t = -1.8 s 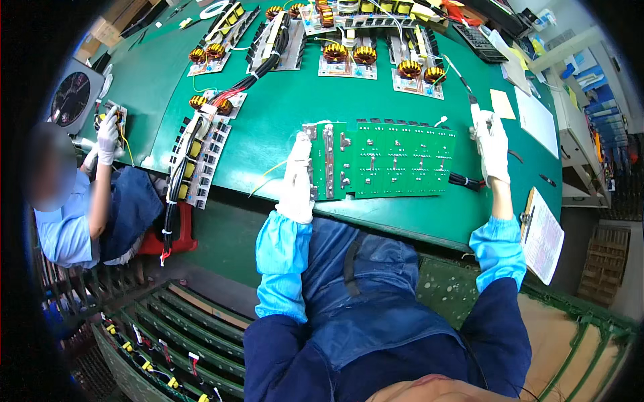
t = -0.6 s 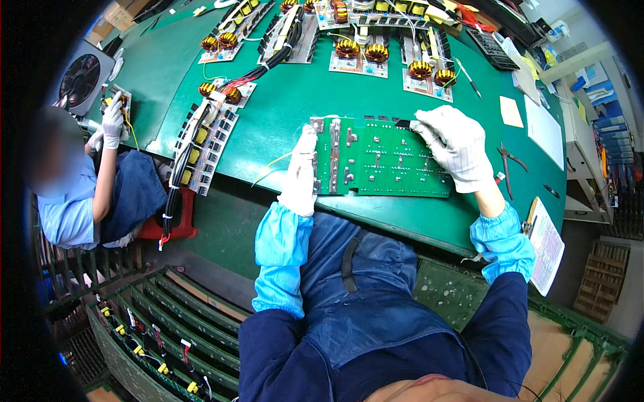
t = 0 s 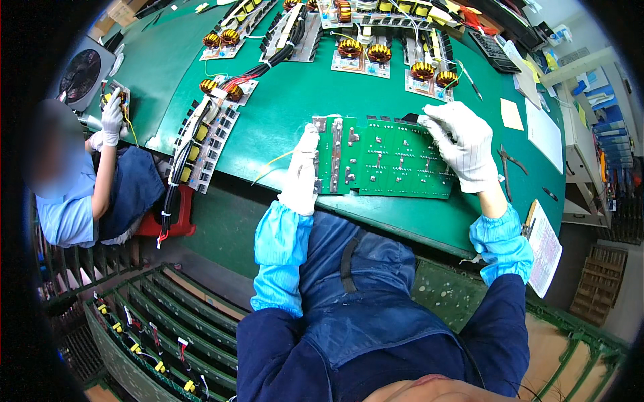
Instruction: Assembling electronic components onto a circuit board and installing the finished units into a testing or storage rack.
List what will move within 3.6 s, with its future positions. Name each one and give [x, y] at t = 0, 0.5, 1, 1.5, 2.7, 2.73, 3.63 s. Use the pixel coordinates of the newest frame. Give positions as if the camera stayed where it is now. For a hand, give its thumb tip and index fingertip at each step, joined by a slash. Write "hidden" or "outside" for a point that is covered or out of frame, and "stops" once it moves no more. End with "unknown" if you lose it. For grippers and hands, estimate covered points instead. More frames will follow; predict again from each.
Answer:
small black scraper blade: [412, 119] [385, 119] [383, 121] [377, 121] [376, 118] [376, 118] [374, 137]
left hand: [301, 130]/[321, 122] [307, 126]/[332, 121] [306, 131]/[328, 124] [308, 136]/[325, 127] [312, 139]/[329, 125] [311, 139]/[327, 125] [313, 131]/[339, 123]
right hand: [424, 124]/[428, 112] [400, 126]/[402, 110] [398, 126]/[399, 113] [400, 124]/[393, 109] [399, 113]/[396, 107] [399, 113]/[396, 107] [392, 137]/[390, 127]

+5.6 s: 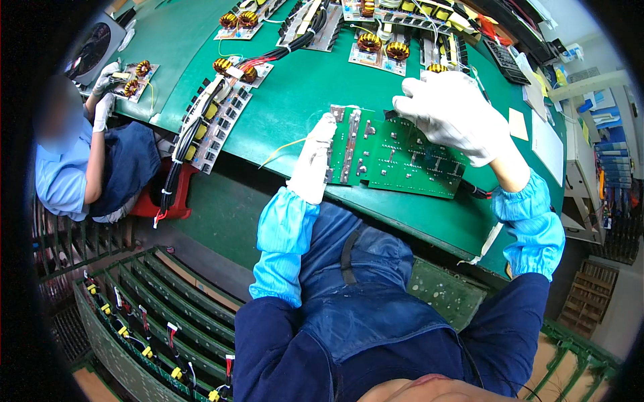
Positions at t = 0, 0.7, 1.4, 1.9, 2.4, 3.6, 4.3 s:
large green circuit board: hidden [398, 151] [396, 150] [389, 155] [391, 154] [382, 156] [382, 153]
small black scraper blade: [391, 115] [393, 112] [389, 120] [514, 186] hidden [504, 121] [488, 117]
right hand: [419, 113]/[404, 105] [417, 109]/[412, 103] [410, 120]/[410, 113] [512, 200]/[514, 195] [482, 274]/[487, 265] [500, 133]/[489, 125] [488, 127]/[480, 123]

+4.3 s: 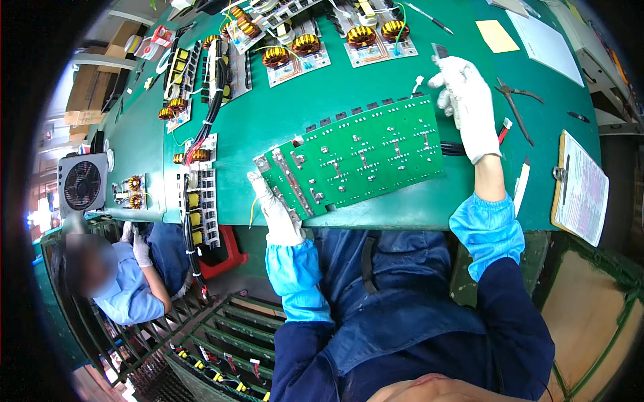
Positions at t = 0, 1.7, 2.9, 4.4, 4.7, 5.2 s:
small black scraper blade: [441, 52] [429, 54] [355, 153] [354, 154] [354, 156] [362, 149]
right hand: [446, 65]/[438, 64] [436, 68]/[433, 62] [371, 152]/[362, 142] [377, 154]/[359, 146] [375, 155]/[358, 146] [374, 152]/[362, 143]

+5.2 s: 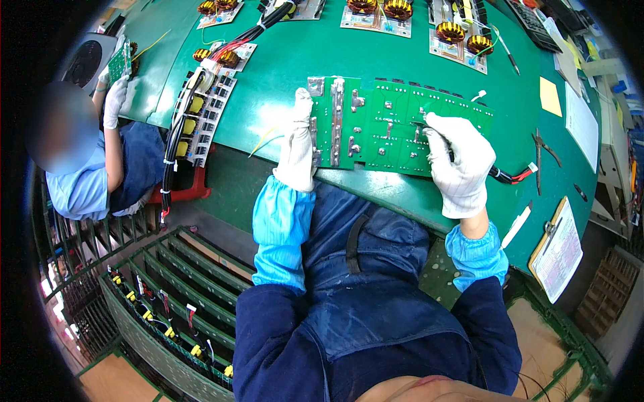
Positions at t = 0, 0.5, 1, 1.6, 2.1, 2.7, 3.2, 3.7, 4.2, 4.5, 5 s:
small black scraper blade: [421, 126] [433, 119] [404, 154] [397, 156] [398, 158] [391, 146] [391, 144] [390, 146] [445, 133] [463, 147] hidden
left hand: [299, 94]/[332, 93] [300, 91]/[336, 91] [297, 92]/[329, 90] [302, 88]/[340, 87] [301, 88]/[342, 88] [301, 88]/[342, 84] [302, 90]/[338, 86] [302, 92]/[337, 85] [302, 97]/[326, 89] [306, 94]/[331, 87] [296, 88]/[324, 79]
right hand: [428, 134]/[427, 120] [439, 128]/[438, 113] [418, 160]/[411, 146] [409, 163]/[402, 153] [407, 165]/[405, 153] [405, 150]/[399, 140] [404, 150]/[400, 139] [405, 146]/[400, 136] [450, 139]/[455, 119] [466, 161]/[469, 144] [506, 263]/[513, 254]

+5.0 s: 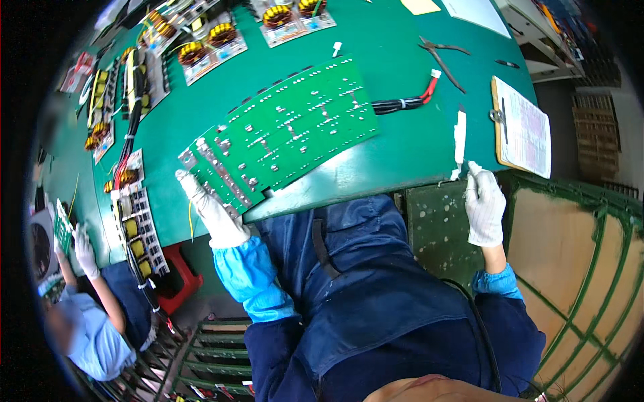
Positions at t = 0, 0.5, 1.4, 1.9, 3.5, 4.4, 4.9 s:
small black scraper blade: hidden hidden [385, 102] [384, 108] [367, 113] outside [358, 25]
right hand: [471, 176]/[472, 164] [439, 213]/[439, 201] [393, 116]/[383, 100] [391, 123]/[389, 110] [385, 122]/[382, 110] [366, 10]/outside [343, 37]/[321, 42]

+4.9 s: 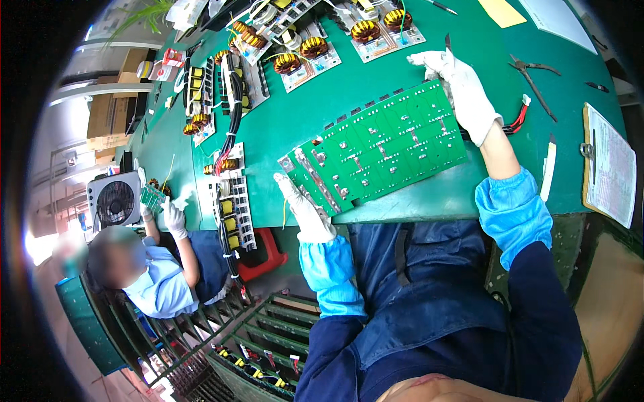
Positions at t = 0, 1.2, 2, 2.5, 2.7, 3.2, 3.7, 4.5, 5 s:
small black scraper blade: [448, 43] [370, 150] [371, 149] [371, 151] [371, 152] [413, 93] [451, 45] [446, 48] [452, 42]
right hand: [434, 56]/[415, 59] [393, 150]/[377, 139] [392, 147]/[381, 138] [390, 146]/[382, 136] [389, 149]/[382, 139] [412, 91]/[407, 55] [437, 58]/[426, 65] [437, 66]/[428, 69] [436, 62]/[432, 67]

